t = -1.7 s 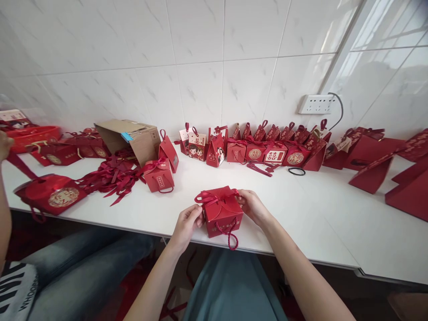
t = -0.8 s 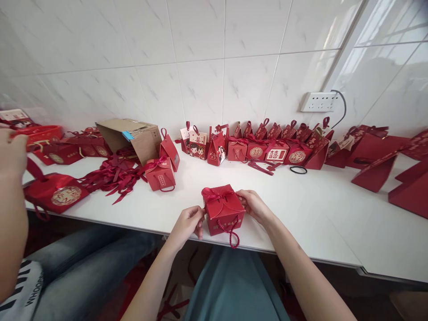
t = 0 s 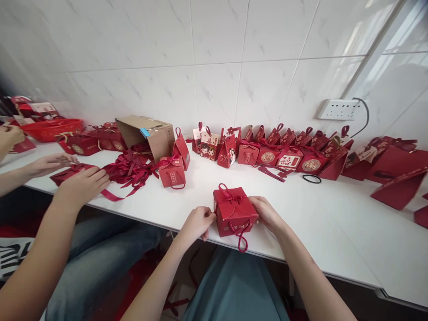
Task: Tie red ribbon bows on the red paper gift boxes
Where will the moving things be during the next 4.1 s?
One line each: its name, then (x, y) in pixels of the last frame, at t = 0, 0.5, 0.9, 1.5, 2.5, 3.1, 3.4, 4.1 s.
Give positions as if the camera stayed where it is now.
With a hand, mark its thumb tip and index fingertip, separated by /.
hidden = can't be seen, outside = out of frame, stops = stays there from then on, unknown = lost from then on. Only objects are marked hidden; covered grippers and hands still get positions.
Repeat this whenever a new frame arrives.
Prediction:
red square paper gift box: (235, 213) (237, 212) (237, 214) (236, 212) (237, 213) (234, 211) (233, 210) (228, 206)
left hand: (216, 216)/(211, 223) (213, 217)/(210, 224) (208, 215)/(208, 222) (212, 212)/(209, 219) (195, 207)/(197, 214) (183, 204)/(183, 214) (178, 205)/(176, 214) (169, 206)/(165, 216)
right hand: (244, 201)/(251, 210) (242, 203)/(246, 214) (239, 203)/(248, 217) (243, 207)/(246, 215) (269, 206)/(281, 226) (279, 210)/(289, 227) (286, 211)/(296, 231) (304, 214)/(316, 233)

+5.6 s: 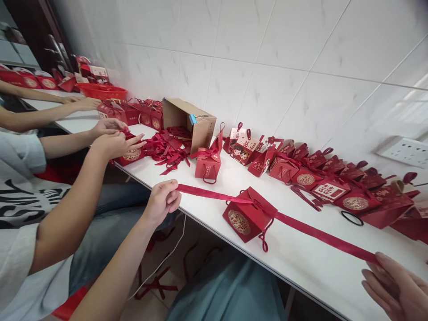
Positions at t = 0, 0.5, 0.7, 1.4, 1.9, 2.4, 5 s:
red square paper gift box: (249, 215) (249, 224) (248, 223) (260, 235) (267, 234) (269, 238) (261, 224)
red satin ribbon: (253, 204) (253, 210) (251, 210) (260, 224) (265, 221) (268, 222) hidden
left hand: (180, 184)/(170, 198) (183, 181)/(174, 192) (188, 182)/(182, 190) (249, 232)/(237, 229) (256, 228)/(240, 231) (260, 222)/(246, 223) (245, 225)/(230, 233)

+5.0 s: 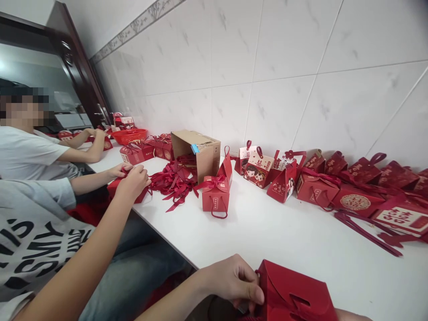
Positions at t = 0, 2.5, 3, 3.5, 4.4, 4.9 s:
red square paper gift box: (294, 296) outside outside outside outside outside
red satin ribbon: hidden (323, 317) (331, 312) (321, 297) (325, 297) (318, 292)
left hand: (267, 301)/(249, 306) (284, 289)/(263, 300) (288, 306)/(297, 297) (315, 300)/(305, 302) (326, 295)/(309, 297) (328, 294)/(311, 276)

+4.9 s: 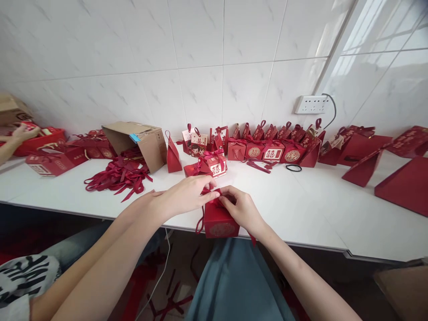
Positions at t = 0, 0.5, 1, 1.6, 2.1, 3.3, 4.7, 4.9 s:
left hand: (217, 192)/(215, 190) (212, 191)/(214, 189) (215, 187)/(222, 197) (221, 189)/(217, 186) (217, 192)/(218, 196) (217, 197)/(219, 206) (210, 202)/(208, 214) (209, 203)/(205, 216)
right hand: (221, 197)/(215, 196) (221, 197)/(219, 195) (224, 199)/(219, 202) (221, 200)/(215, 201) (222, 197)/(218, 198) (227, 202)/(223, 201) (225, 209)/(240, 221) (228, 208)/(235, 211)

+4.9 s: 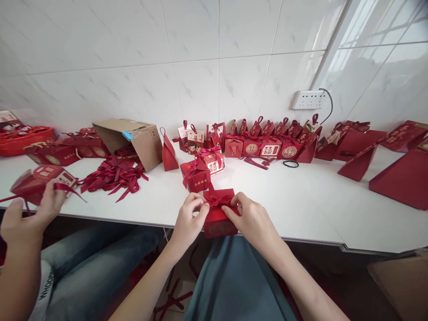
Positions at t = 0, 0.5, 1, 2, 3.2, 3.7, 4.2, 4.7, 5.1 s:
red satin ribbon: (215, 201) (219, 201) (221, 200) (224, 200) (226, 197) (224, 198) (222, 199) stops
left hand: (207, 202)/(202, 215) (207, 206)/(201, 214) (210, 204)/(212, 203) (208, 200)/(203, 207) (208, 205)/(225, 199) (207, 205)/(226, 194) (209, 205)/(225, 198) (208, 206)/(225, 200) (209, 199)/(199, 214)
right hand: (226, 206)/(233, 209) (229, 205)/(230, 209) (229, 196)/(234, 207) (245, 183)/(246, 186) (237, 187)/(246, 200) (218, 177)/(221, 177) (202, 183)/(213, 187) (200, 181)/(203, 184) (227, 200)/(243, 212)

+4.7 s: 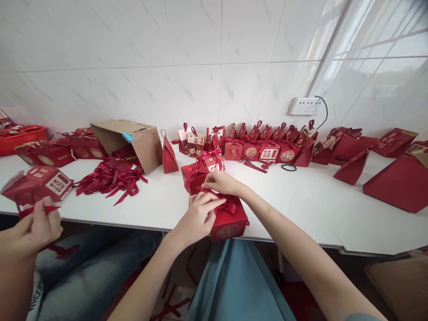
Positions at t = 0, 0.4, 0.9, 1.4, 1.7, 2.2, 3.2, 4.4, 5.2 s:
left hand: (212, 209)/(229, 203) (213, 203)/(203, 217) (211, 203)/(201, 214) (210, 204)/(203, 216) (206, 199)/(203, 203) (223, 202)/(229, 201) (222, 203)/(230, 191) (213, 201)/(205, 213) (213, 204)/(208, 218)
right hand: (203, 184)/(206, 187) (231, 203)/(247, 215) (232, 203)/(240, 213) (242, 202)/(248, 211) (245, 190)/(247, 202) (224, 180)/(229, 187) (242, 204)/(241, 204) (236, 199)/(245, 211) (247, 201)/(255, 213)

